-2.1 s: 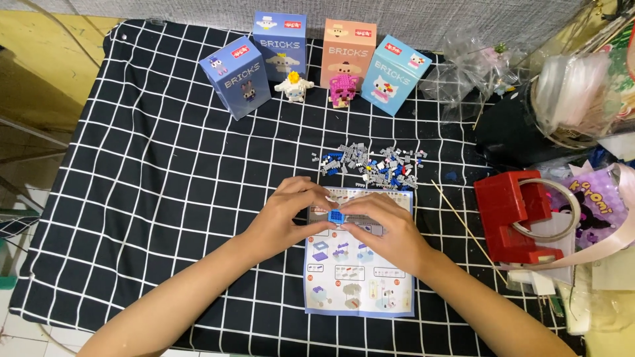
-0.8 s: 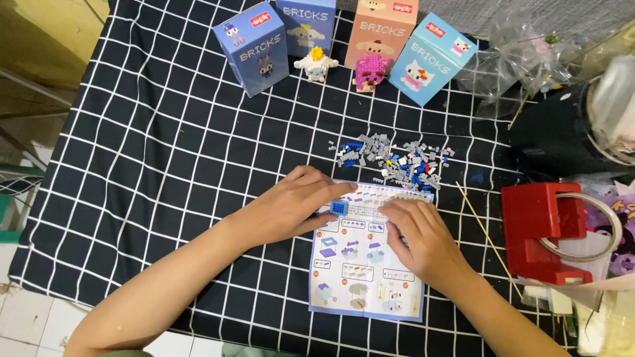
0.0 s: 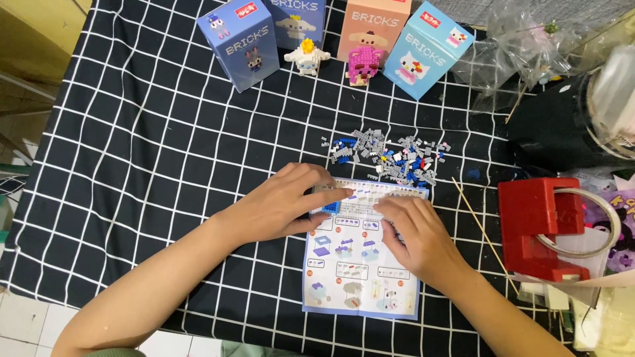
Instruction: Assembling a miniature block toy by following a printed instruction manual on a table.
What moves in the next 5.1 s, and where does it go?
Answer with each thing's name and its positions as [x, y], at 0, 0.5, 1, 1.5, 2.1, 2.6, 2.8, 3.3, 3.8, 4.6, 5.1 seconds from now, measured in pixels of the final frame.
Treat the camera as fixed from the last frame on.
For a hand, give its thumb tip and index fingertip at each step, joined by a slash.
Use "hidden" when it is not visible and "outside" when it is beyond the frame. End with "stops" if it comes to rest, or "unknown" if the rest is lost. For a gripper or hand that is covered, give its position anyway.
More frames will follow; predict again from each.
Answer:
left hand: [327, 216]/[347, 196] [326, 220]/[330, 209] [328, 219]/[332, 203] [331, 200]/[330, 177] [312, 170]/[321, 159] [332, 205]/[334, 185] [334, 214]/[335, 193] [338, 231]/[333, 208] [349, 315]/[375, 267] [324, 266]/[344, 204] [319, 270]/[336, 206]
right hand: [381, 225]/[372, 210] [381, 225]/[372, 212] [383, 225]/[373, 214] [383, 223]/[376, 215] [437, 150]/[430, 150] [416, 174]/[411, 173] [421, 167]/[408, 164] [431, 198]/[427, 196] [421, 173]/[413, 162] [403, 220]/[399, 213] [361, 231]/[363, 233]

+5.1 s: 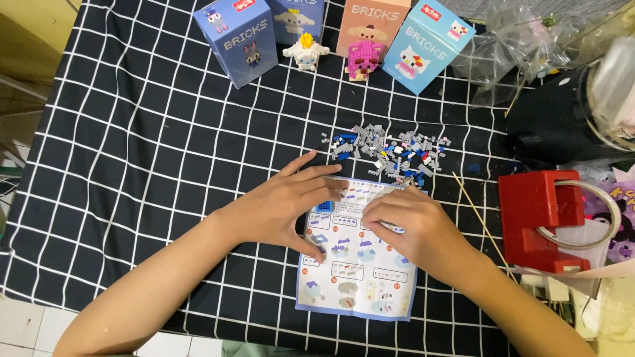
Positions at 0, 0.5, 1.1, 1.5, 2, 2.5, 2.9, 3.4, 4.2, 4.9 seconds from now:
printed instruction sheet: [359, 247] [359, 247] [359, 247] [359, 247] [359, 247] [359, 247] [359, 247] [362, 254] [362, 263] [363, 264]
left hand: [323, 267]/[339, 202] [323, 267]/[339, 203] [323, 265]/[348, 211] [325, 266]/[351, 209] [325, 266]/[350, 209] [324, 266]/[350, 208] [324, 266]/[350, 208] [323, 270]/[351, 210] [323, 276]/[354, 219] [323, 277]/[354, 215]
right hand: [364, 227]/[366, 229] [368, 234]/[362, 223] [446, 159]/[431, 152] [456, 156]/[442, 150] [447, 152]/[437, 149] [458, 160]/[440, 145] [446, 160]/[440, 155] [399, 179]/[392, 156] [433, 198]/[419, 202] [422, 210]/[432, 166]

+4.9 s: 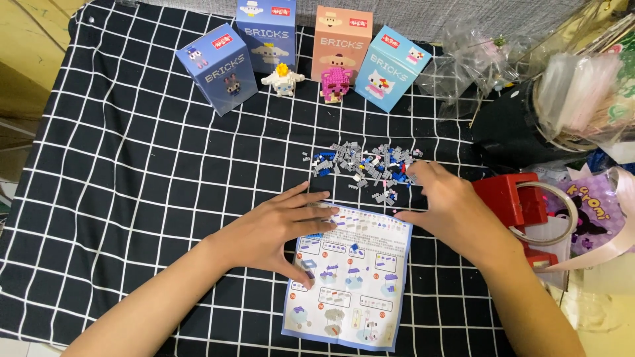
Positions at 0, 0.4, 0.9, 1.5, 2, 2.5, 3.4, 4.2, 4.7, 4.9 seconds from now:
tiny blue brick: hidden hidden hidden hidden hidden hidden hidden [361, 218] [355, 239] hidden
left hand: [310, 290]/[336, 228] [311, 290]/[336, 228] [324, 238]/[324, 179] [324, 226]/[319, 182] [317, 199]/[311, 163] [357, 178]/[362, 157] [319, 171]/[322, 152] [330, 209]/[325, 206] [333, 210]/[321, 208] [328, 209]/[318, 208]
right hand: [401, 219]/[406, 177] [396, 202]/[396, 180] [382, 187]/[361, 174] [354, 163]/[345, 158] [378, 189]/[377, 188] [384, 189]/[368, 182] [399, 174]/[395, 169] [367, 220]/[362, 224] [354, 246]/[346, 242] [356, 259]/[343, 246]

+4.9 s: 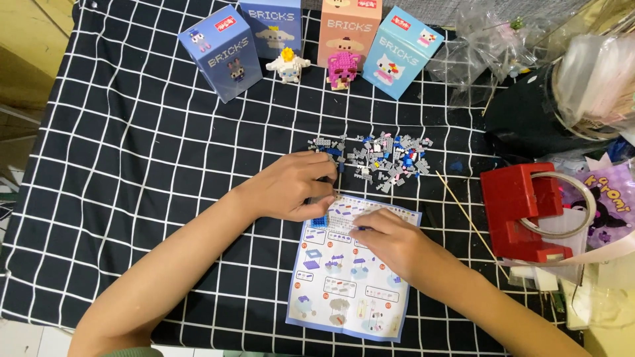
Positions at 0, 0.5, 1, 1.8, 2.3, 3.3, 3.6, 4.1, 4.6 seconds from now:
left hand: [334, 198]/[323, 197] [334, 198]/[324, 197] [334, 199]/[321, 200] [304, 146]/[320, 138] [300, 143]/[318, 141] [328, 165]/[328, 162] [332, 164]/[330, 161] [332, 164]/[332, 164] [335, 168]/[334, 160]
right hand: [362, 249]/[349, 235] [355, 241]/[339, 230] [357, 234]/[347, 232] [413, 158]/[409, 149] [408, 161]/[400, 159] [425, 179]/[423, 167] [416, 173]/[414, 163] [419, 174]/[405, 159] [448, 178]/[439, 159]

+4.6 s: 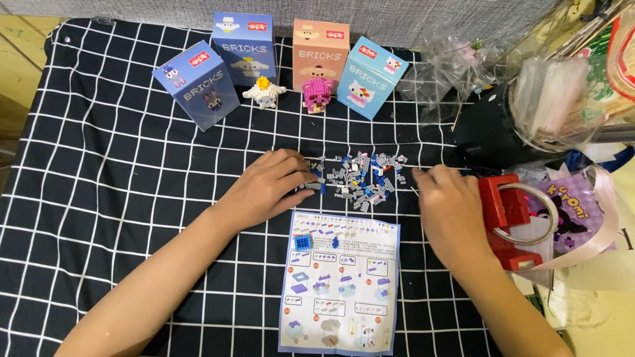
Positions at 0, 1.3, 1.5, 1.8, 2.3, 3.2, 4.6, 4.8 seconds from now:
left hand: [315, 191]/[313, 184] [312, 198]/[306, 199] [312, 197]/[308, 198] [318, 203]/[327, 188] [314, 188]/[318, 169] [277, 163]/[292, 167] [311, 183]/[305, 179] [312, 182]/[308, 175]
right hand: [423, 193]/[414, 175] [388, 182]/[377, 179] [396, 177]/[385, 166] [386, 179]/[373, 172] [389, 178]/[378, 173] [373, 192]/[373, 188] [376, 186]/[374, 185] [362, 203]/[356, 203]

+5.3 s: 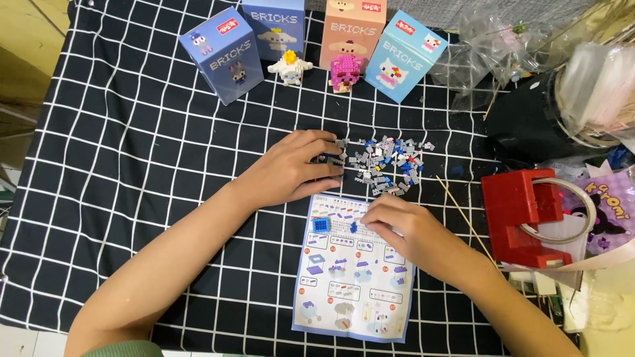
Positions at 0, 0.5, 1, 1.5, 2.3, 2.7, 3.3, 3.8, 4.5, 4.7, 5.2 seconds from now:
tiny blue brick: [363, 222] [358, 225] [353, 228] [348, 231] stops
left hand: [341, 184]/[336, 175] [343, 202]/[333, 178] [343, 203]/[336, 178] [344, 198]/[338, 174] [341, 184]/[338, 171] [341, 192]/[336, 172] [337, 193]/[341, 169] [337, 193]/[341, 171] [341, 182]/[339, 162] [332, 160]/[340, 153] [325, 147]/[331, 145]
right hand: [371, 224]/[364, 226] [357, 236]/[347, 219] [352, 235]/[341, 233] [404, 212]/[395, 210] [408, 210]/[396, 204] [408, 215]/[396, 206] [412, 234]/[395, 199] [415, 233]/[396, 199] [416, 171]/[410, 169] [417, 162]/[408, 159] [412, 154]/[405, 154]

